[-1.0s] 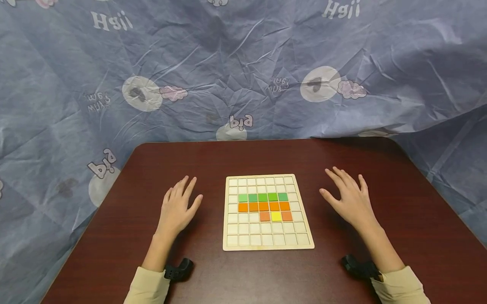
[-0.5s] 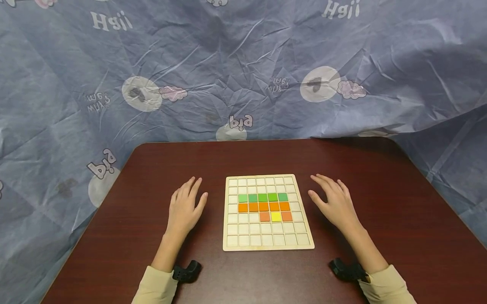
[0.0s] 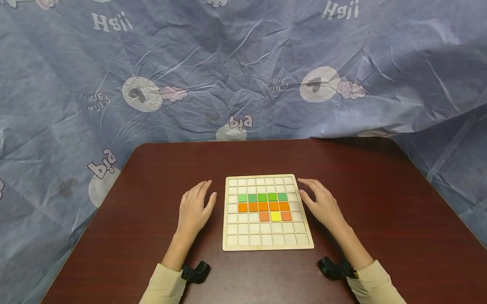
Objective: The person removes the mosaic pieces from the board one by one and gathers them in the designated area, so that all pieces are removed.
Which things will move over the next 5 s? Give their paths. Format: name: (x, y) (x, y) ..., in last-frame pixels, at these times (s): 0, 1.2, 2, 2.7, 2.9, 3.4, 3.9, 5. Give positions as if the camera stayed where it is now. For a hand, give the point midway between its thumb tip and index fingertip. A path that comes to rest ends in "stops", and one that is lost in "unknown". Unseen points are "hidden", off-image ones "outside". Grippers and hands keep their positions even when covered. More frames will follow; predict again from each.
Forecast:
mint green square tile: (282, 197) (282, 197) (282, 197) (283, 197) (283, 197) (285, 196) (294, 194) (315, 194)
left hand: (218, 187) (239, 202) (245, 210) unknown
right hand: (305, 186) (293, 192) (289, 194) (289, 196) (289, 197) (290, 197) (299, 192) (319, 193)

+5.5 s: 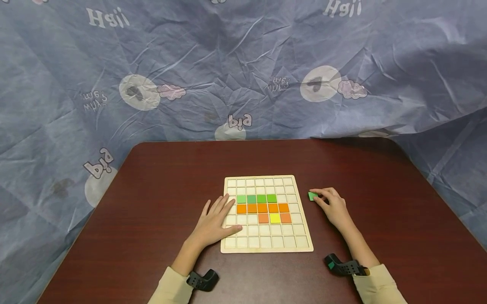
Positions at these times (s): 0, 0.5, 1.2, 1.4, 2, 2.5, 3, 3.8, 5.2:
right hand: (318, 194) (318, 194) (320, 192) (319, 192) (300, 194) (281, 195) (280, 197) stops

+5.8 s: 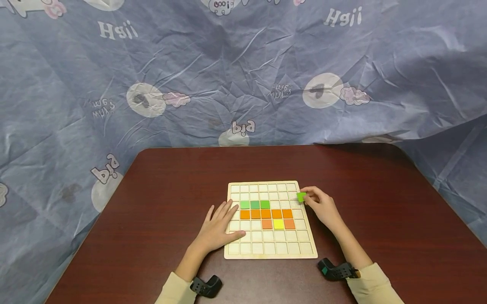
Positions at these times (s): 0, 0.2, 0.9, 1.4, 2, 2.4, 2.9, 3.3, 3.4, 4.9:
lime green square tile: (302, 197) (314, 196) (328, 198) stops
right hand: (307, 194) (320, 193) (333, 196) (332, 197) (333, 198) (333, 197) (330, 190) (304, 192) (297, 193) (269, 204)

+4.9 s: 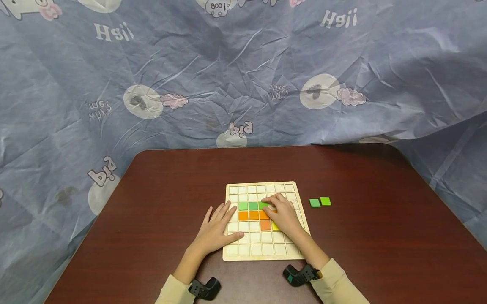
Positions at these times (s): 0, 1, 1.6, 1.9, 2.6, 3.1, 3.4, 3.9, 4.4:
grass green square tile: (263, 205) (263, 205) (265, 204) (272, 200) (318, 195) (335, 195) (337, 198) stops
right hand: (267, 205) (267, 205) (268, 205) (275, 199) (322, 192) (340, 192) (341, 195) stops

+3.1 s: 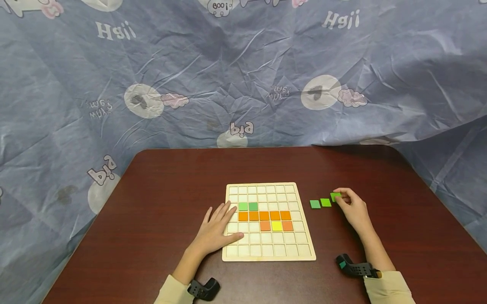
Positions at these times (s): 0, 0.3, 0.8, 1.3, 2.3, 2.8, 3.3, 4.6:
right hand: (341, 194) (342, 197) (342, 198) (343, 198) (343, 193) (317, 193) (277, 196) (258, 206)

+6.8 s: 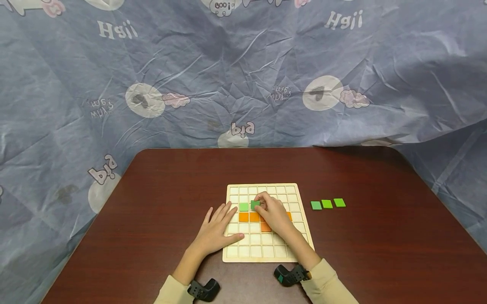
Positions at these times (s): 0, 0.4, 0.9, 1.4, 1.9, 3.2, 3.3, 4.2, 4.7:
mint green square tile: (256, 205) (263, 200) (286, 198) (315, 197) (343, 196) (351, 200) (352, 200) (351, 201) hidden
right hand: (260, 205) (267, 199) (290, 196) (320, 194) (349, 192) (357, 198) (357, 198) (360, 197) (345, 193)

